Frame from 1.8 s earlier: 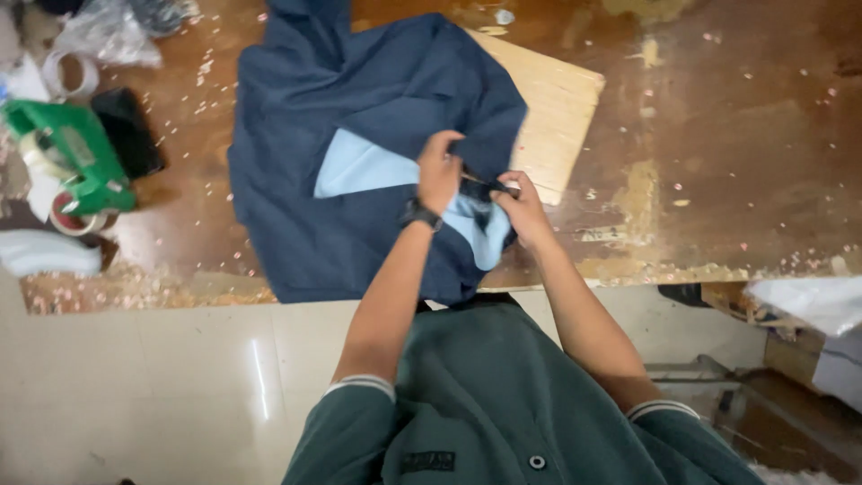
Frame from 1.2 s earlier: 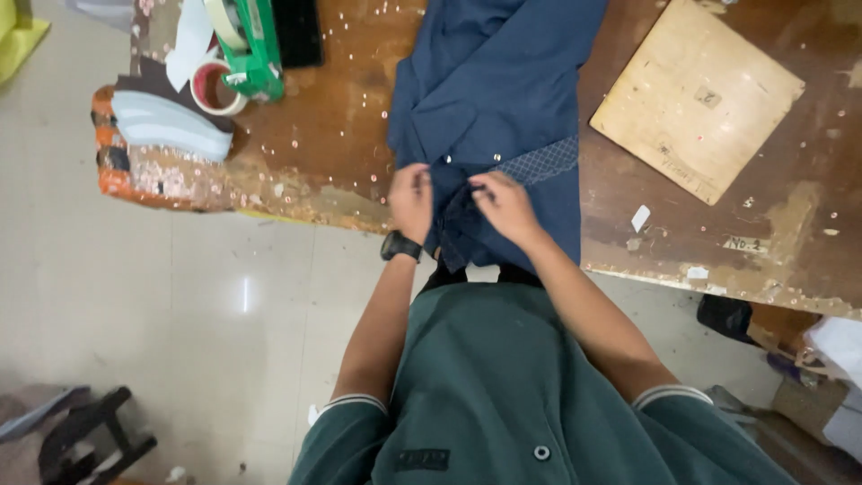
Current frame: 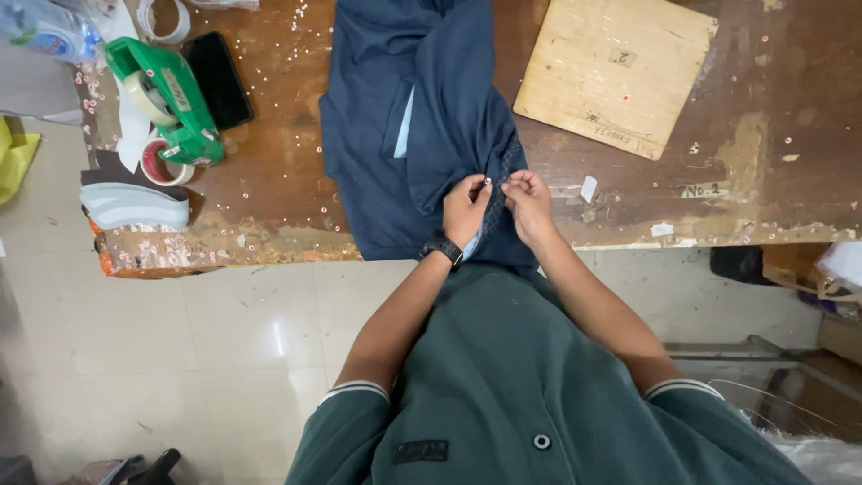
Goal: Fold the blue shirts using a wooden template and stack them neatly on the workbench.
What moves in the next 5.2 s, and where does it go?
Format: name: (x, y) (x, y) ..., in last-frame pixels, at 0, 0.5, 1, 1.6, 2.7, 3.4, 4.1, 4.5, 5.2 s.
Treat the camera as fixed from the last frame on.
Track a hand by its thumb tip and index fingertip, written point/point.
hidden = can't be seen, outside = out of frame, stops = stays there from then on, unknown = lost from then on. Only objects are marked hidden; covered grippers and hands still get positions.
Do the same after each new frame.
left hand: (487, 184)/(484, 177) (499, 191)/(487, 178) (509, 198)/(499, 177) (494, 187)/(492, 181) (502, 192)/(503, 192) (528, 187)/(532, 184) (530, 169)/(522, 167) (539, 170)/(536, 169) (539, 171)/(541, 164)
right hand: (502, 186)/(512, 177) (505, 189)/(507, 180) (510, 189)/(510, 189) (516, 200)/(522, 202) (511, 194)/(513, 188) (527, 196)/(533, 193) (541, 173)/(542, 170) (552, 174)/(552, 173) (552, 173)/(552, 168)

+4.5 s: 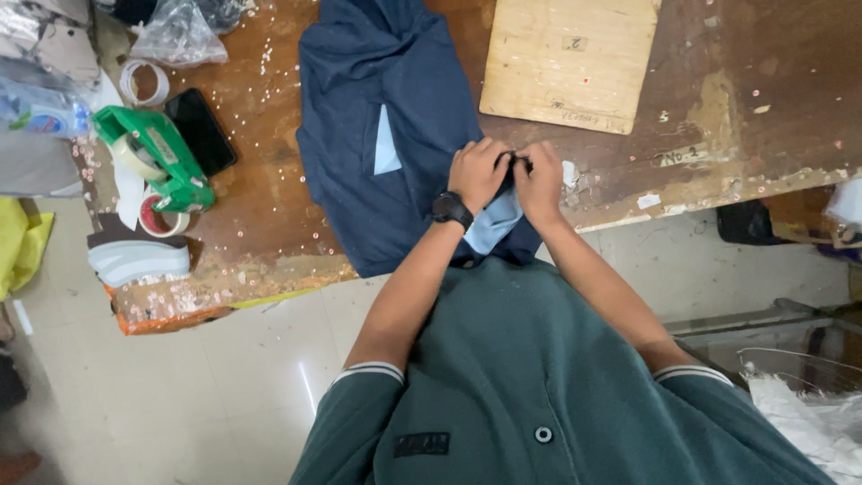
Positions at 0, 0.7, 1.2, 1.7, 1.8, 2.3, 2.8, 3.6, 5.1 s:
left hand: (508, 157)/(505, 156) (507, 157)/(507, 150) (498, 177)/(492, 162) (502, 193)/(501, 180) (498, 194)/(498, 182) (476, 183)/(476, 178) (493, 202)/(490, 192) (495, 196)/(493, 189) (493, 186)/(492, 184)
right hand: (522, 157)/(520, 156) (522, 156)/(520, 152) (524, 146)/(527, 145) (537, 166)/(540, 167) (534, 179)/(538, 175) (528, 193)/(533, 189) (504, 200)/(508, 176) (508, 197)/(517, 202) (501, 191)/(501, 184)

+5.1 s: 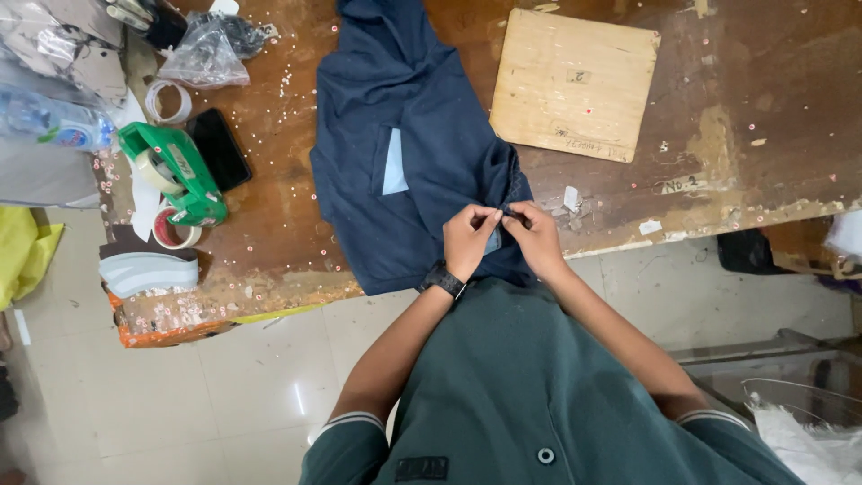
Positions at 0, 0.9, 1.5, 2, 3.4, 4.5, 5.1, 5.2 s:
navy blue shirt: (411, 164) (414, 163) (411, 164) (417, 164) (473, 160) (490, 152) (481, 150) (477, 140)
left hand: (497, 211)/(496, 210) (517, 195)/(511, 195) (525, 179)/(509, 184) (506, 179)/(503, 161) (382, 214)/(369, 204) (396, 217)/(375, 197) (394, 208)/(372, 189) (394, 207)/(371, 189)
right hand: (504, 216)/(504, 210) (523, 201)/(524, 196) (526, 182)/(526, 176) (528, 155)/(526, 150) (694, 94)/(713, 62) (528, 183)/(529, 159) (643, 72)/(663, 60) (635, 80)/(639, 82)

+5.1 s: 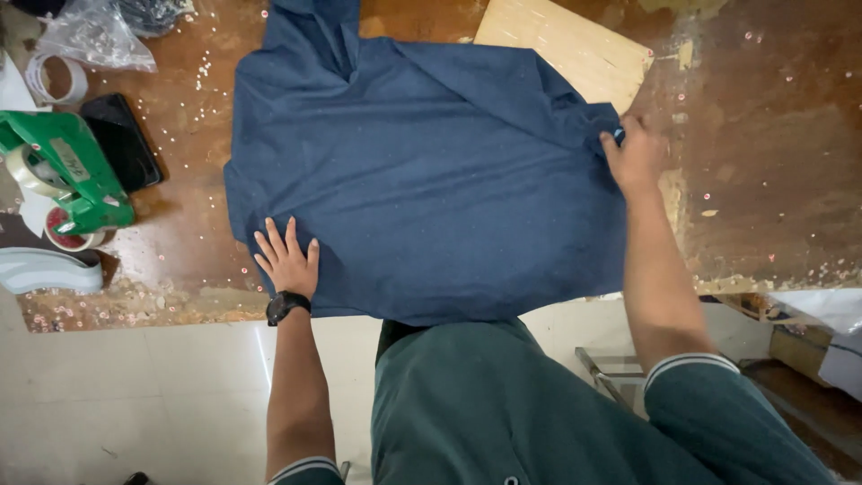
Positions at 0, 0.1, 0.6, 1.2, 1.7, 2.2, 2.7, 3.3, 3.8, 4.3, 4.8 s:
navy blue shirt: (424, 175) (417, 170) (386, 191) (387, 198) (386, 199) (401, 204) (426, 176) (435, 162) (435, 179) (435, 179) (443, 181)
left hand: (313, 241)/(289, 218) (314, 240)/(289, 217) (322, 233)/(301, 214) (464, 276)/(465, 272) (465, 285)/(468, 283) (437, 260)/(438, 246) (368, 228)/(361, 212) (371, 228)/(364, 211) (359, 242)/(346, 225) (316, 255)/(296, 235) (309, 256)/(294, 230)
right hand: (598, 131)/(622, 121) (584, 147)/(588, 150) (476, 243)/(474, 222) (547, 248)/(561, 232) (485, 311)/(497, 278) (635, 204)/(657, 181) (543, 167)/(549, 132) (507, 158)/(515, 128) (566, 197)/(575, 170) (601, 270)/(608, 263) (519, 273)/(533, 257)

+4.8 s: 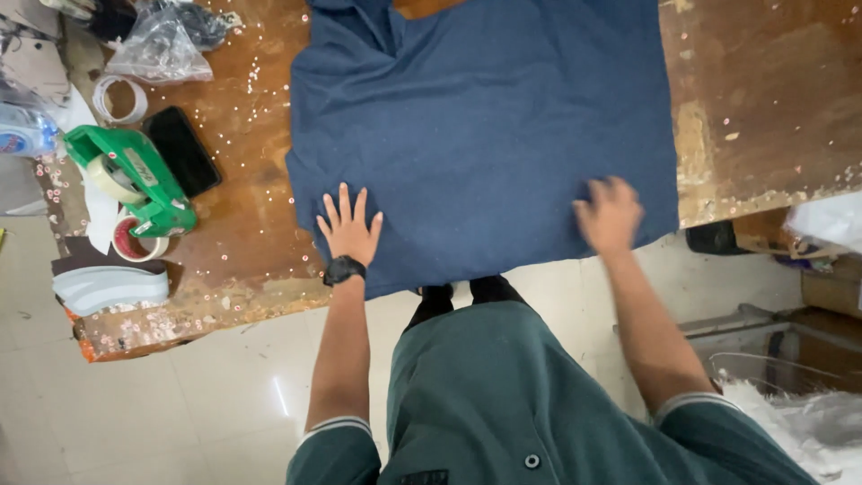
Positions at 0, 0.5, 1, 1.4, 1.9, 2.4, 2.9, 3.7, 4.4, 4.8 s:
navy blue shirt: (485, 141) (474, 135) (474, 135) (474, 135) (478, 127) (483, 129) (483, 129) (483, 129) (495, 173) (499, 117)
square wooden template board: (586, 34) (586, 34) (586, 34) (586, 34) outside (466, 70) (391, 174) (335, 160) stops
left hand: (380, 216)/(363, 192) (342, 207)/(322, 187) (373, 158)/(353, 134) (455, 107)/(441, 83) (527, 64)/(514, 36) (478, 81)/(470, 57) (307, 272)/(298, 261) (286, 288)/(283, 288) (334, 293)/(323, 290) (359, 211)/(343, 195)
right hand: (579, 202)/(591, 184) (504, 174)/(510, 144) (565, 133)/(583, 106) (662, 71)/(668, 76) (642, 59)/(659, 57) unknown

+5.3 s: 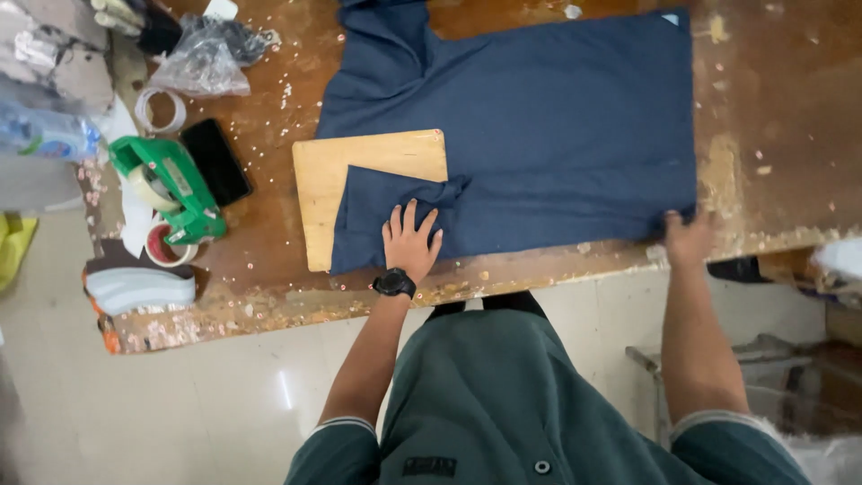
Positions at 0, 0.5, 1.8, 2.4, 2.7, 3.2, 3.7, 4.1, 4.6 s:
navy blue shirt: (512, 141) (519, 153) (503, 186) (467, 190) (472, 201) (466, 200) (416, 198) (400, 200) (386, 193)
square wooden template board: (350, 168) (350, 168) (350, 168) (350, 168) (350, 168) (350, 168) (350, 168) (350, 168) (307, 189)
left hand: (439, 229)/(433, 211) (367, 50)/(329, 46) (470, 226)/(456, 205) (672, 246)/(670, 225) (692, 228)/(685, 223) (539, 248)/(526, 249) (513, 241)/(511, 241) (339, 265)/(354, 272) (314, 289)/(306, 292)
right hand: (666, 214)/(698, 202) (633, 37)/outside (672, 198)/(687, 191) (690, 105)/(690, 106) (672, 121)/(673, 116) (613, 183)/(593, 182) (489, 192)/(491, 186) (305, 216)/(291, 212) (334, 154)/(328, 131)

